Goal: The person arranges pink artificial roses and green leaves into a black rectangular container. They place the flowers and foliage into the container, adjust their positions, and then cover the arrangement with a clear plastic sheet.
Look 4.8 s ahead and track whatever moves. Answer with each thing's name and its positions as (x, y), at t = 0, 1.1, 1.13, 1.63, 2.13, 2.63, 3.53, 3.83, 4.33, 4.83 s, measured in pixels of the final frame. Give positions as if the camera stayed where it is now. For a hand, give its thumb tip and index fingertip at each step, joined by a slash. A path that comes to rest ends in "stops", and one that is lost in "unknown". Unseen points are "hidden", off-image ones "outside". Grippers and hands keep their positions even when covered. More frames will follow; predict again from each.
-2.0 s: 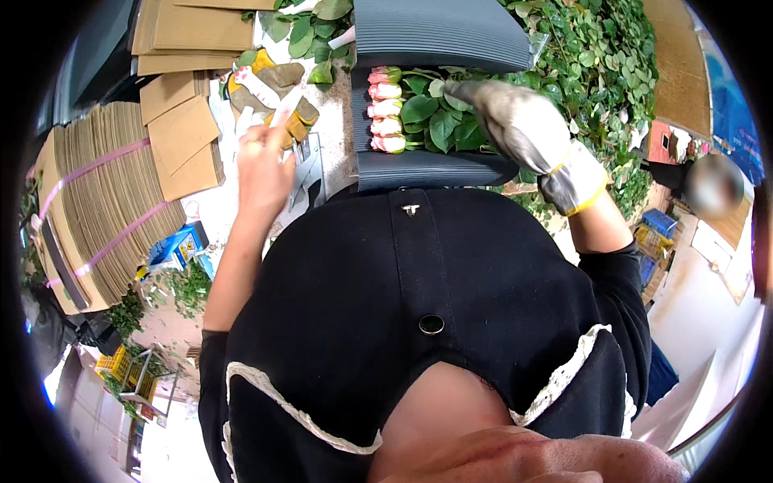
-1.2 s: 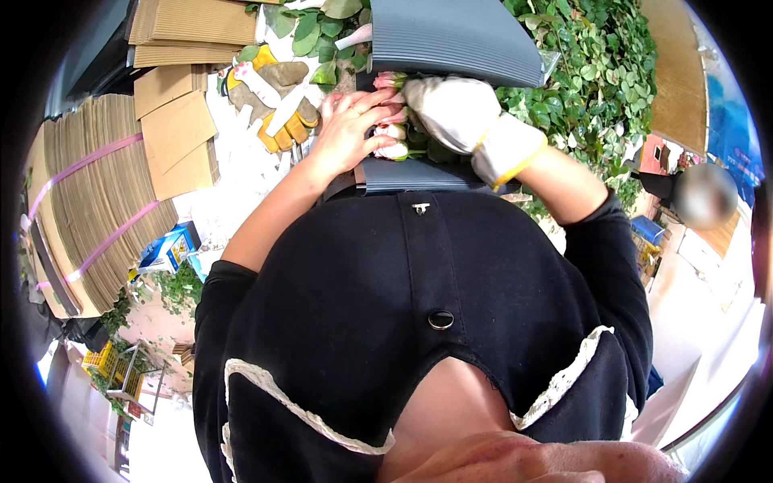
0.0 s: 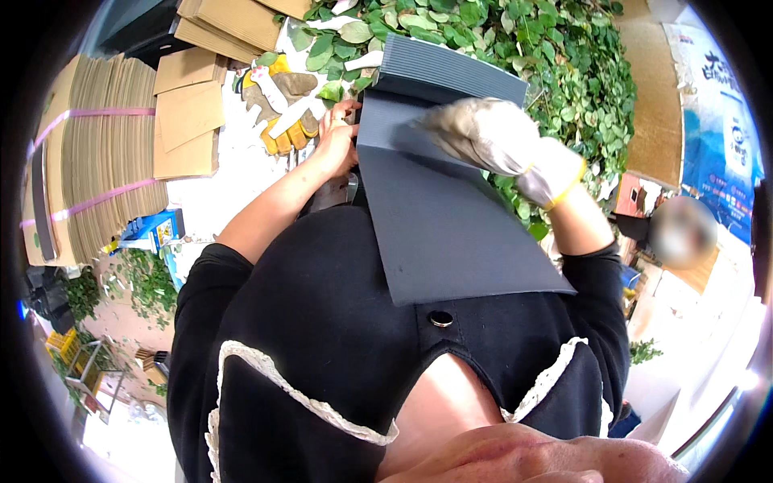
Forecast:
smooth black liner sheet: (441, 205) (415, 169) (411, 166) (459, 129) (432, 191) (420, 190) stops
small brown cardboard piece: (190, 115) (190, 115) (190, 115) (401, 159) (404, 139) (399, 134) (412, 129) stops
single pink rose with leafy stem: hidden hidden hidden hidden hidden hidden hidden outside (461, 153) (430, 166)
white mesh bud sleeve: hidden hidden hidden hidden hidden hidden hidden hidden (362, 115) (381, 160)
left hand: (373, 153)/(375, 134) (364, 182)/(368, 171) (364, 182)/(370, 172) (357, 177)/(368, 170) (346, 189)/(363, 176) (371, 159)/(377, 152) (363, 184)/(383, 170) (362, 179)/(380, 168) (381, 166)/(395, 127) (370, 151)/(380, 146)
right hand: (441, 143)/(431, 128) (236, 134)/(226, 121) (207, 127)/(201, 117) (455, 185)/(483, 180) (413, 157)/(428, 162) (421, 174)/(424, 165) outside outside (532, 187)/(532, 177) (408, 178)/(403, 163)

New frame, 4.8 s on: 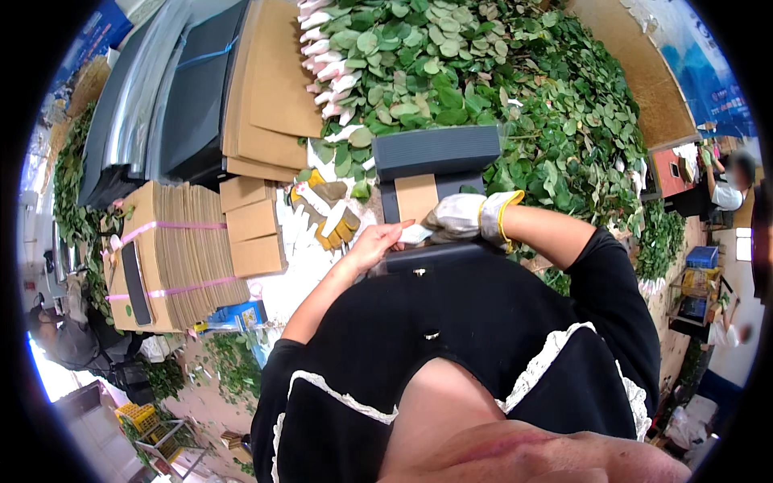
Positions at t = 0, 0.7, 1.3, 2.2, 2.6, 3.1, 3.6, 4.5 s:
single pink rose with leafy stem: (453, 227) (452, 227) (483, 228) (474, 228) (474, 224) (476, 223) (466, 221) (462, 216)
left hand: (401, 230)/(411, 224) (417, 247)/(426, 218) (395, 243)/(401, 227) (392, 245)/(401, 233) (392, 242)/(401, 231) (398, 246)/(402, 222) (400, 257)/(407, 251) (399, 250)/(407, 221)
right hand: (436, 242)/(431, 232) (447, 236)/(440, 230) (506, 232)/(507, 233) (535, 187)/(533, 178) (516, 185)/(516, 186) (513, 174)/(514, 176) outside outside

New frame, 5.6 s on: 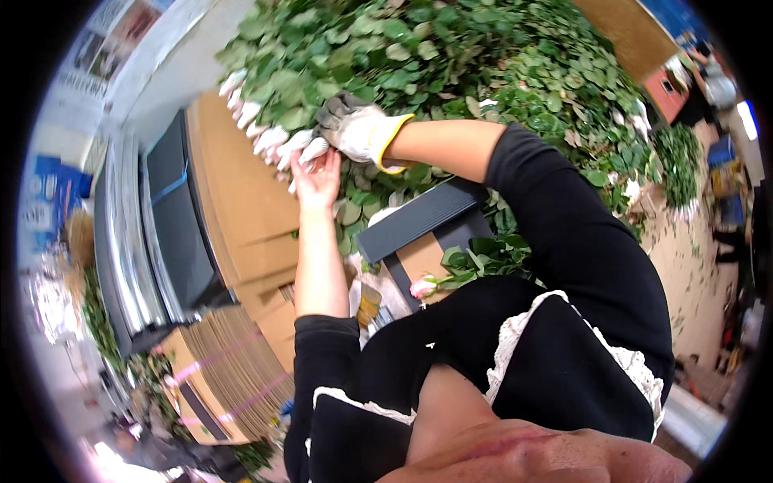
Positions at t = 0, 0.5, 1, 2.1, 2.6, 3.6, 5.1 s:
bunch of pink roses: (356, 103) (342, 107) (357, 122) (440, 60) (404, 70) (332, 99) (520, 27)
left hand: (289, 154)/(316, 146) (256, 148)/(284, 126) (291, 160)/(295, 141) (307, 108)/(303, 91) (303, 102)/(300, 88) (292, 137)/(291, 128) (303, 203)/(298, 185)
right hand: (338, 141)/(332, 131) (306, 110)/(290, 99) (334, 119)/(321, 108) outside outside (307, 136)/(292, 127) outside

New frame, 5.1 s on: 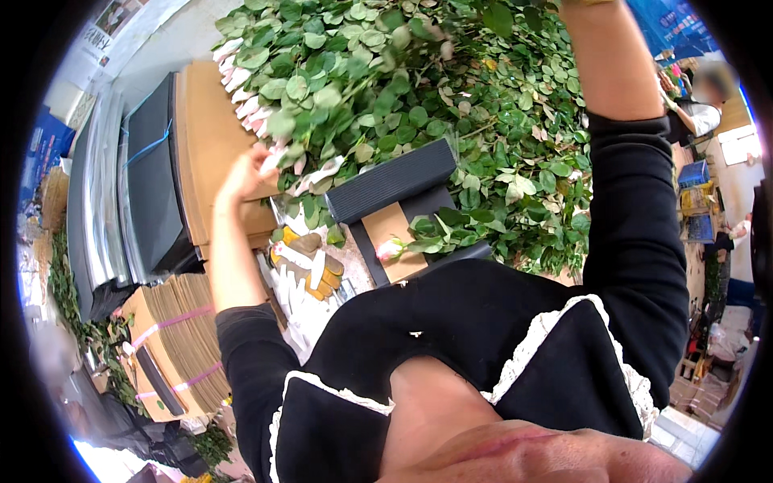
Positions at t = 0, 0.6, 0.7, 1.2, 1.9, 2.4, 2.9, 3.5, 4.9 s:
single pink rose with leafy stem: (444, 234) (444, 234) (444, 234) (444, 234) (444, 234) (444, 234) (447, 234) (416, 271) (416, 271)
bunch of pink roses: (501, 14) (349, 141) (343, 165) (341, 174) (343, 191) (336, 198) (608, 58) (431, 234) (418, 229)
white mesh bud sleeve: hidden (279, 158) (285, 183) hidden hidden hidden hidden hidden hidden
white mesh bud sleeve: hidden (301, 116) (309, 142) (309, 161) hidden hidden hidden hidden hidden
white mesh bud sleeve: hidden (316, 165) (324, 195) (321, 207) hidden hidden hidden hidden hidden
white mesh bud sleeve: hidden (357, 127) (356, 163) (355, 182) (347, 213) (329, 282) hidden hidden hidden
left hand: (277, 171)/(274, 154) (263, 157)/(280, 139) (266, 182)/(283, 160) (310, 310)/(274, 293) (284, 324)/(272, 311) (316, 317)/(333, 329) (406, 247)/(407, 223) (405, 274)/(403, 263) (396, 259)/(386, 242)
right hand: outside (335, 151)/(306, 124) (329, 174)/(310, 156) (326, 199)/(300, 172) (342, 180)/(313, 179) (340, 194)/(311, 180) (591, 42)/outside (426, 244)/(415, 230) (423, 222)/(386, 211)

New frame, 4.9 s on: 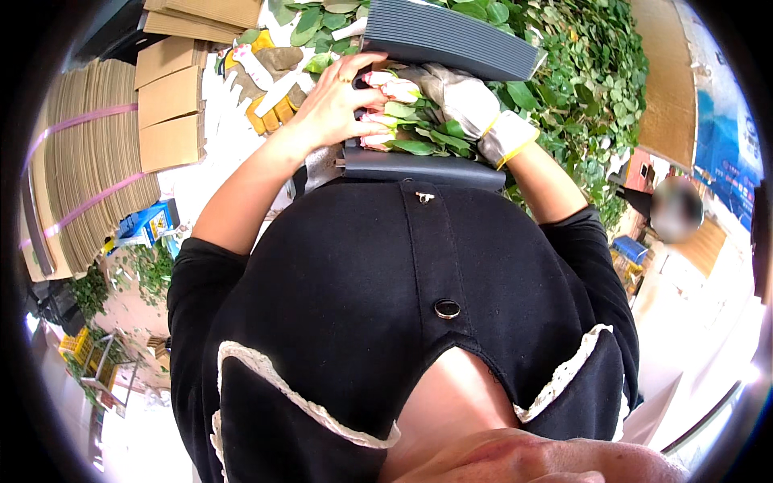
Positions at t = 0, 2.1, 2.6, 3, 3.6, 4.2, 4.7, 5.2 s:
dark corrugated wrapping sheet: (449, 40) (449, 40) (476, 61) (438, 36) (454, 31) (436, 36) (438, 34) (452, 42)
small brown cardboard piece: (168, 97) (168, 97) (168, 97) (168, 97) (168, 97) (486, 165) (401, 105) (408, 112)
bunch of pink roses: (425, 109) (428, 111) (413, 76) hidden hidden hidden hidden hidden
left hand: (380, 127)/(379, 101) (374, 127)/(381, 92) (343, 98)/(353, 74) (341, 84)/(354, 67) (392, 67)/(376, 69) (373, 49)/(356, 49) (373, 49)/(345, 59) (395, 137)/(414, 81)
right hand: (431, 106)/(401, 70) (518, 162)/(514, 143) (500, 250)/(468, 224) (401, 121)/(381, 71) (218, 101)/(205, 85) (525, 124)/(508, 87) (422, 90)/(420, 95) (415, 103)/(432, 112)

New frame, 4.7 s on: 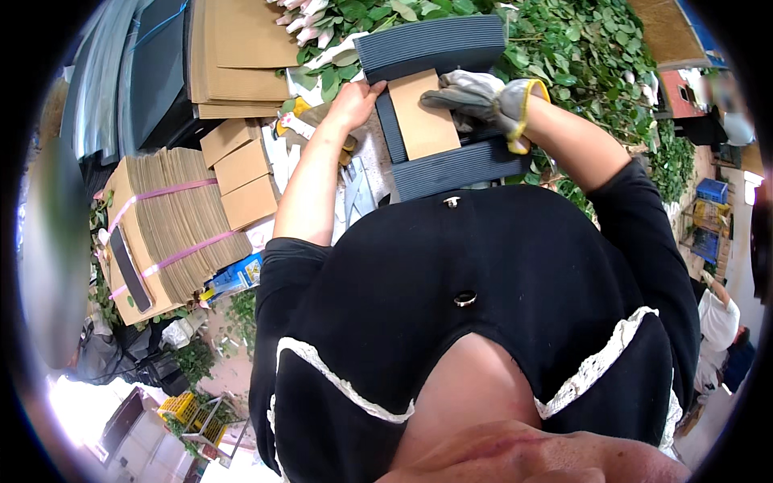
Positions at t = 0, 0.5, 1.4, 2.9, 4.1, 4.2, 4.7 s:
left hand: (386, 81)/(370, 98) (428, 141)/(424, 91) (414, 169)/(432, 145) (408, 151)/(413, 141) (310, 18)/(309, 12) (317, 8)/(318, 10) outside
right hand: (433, 96)/(437, 102) (434, 109)/(454, 112) outside outside outside outside outside

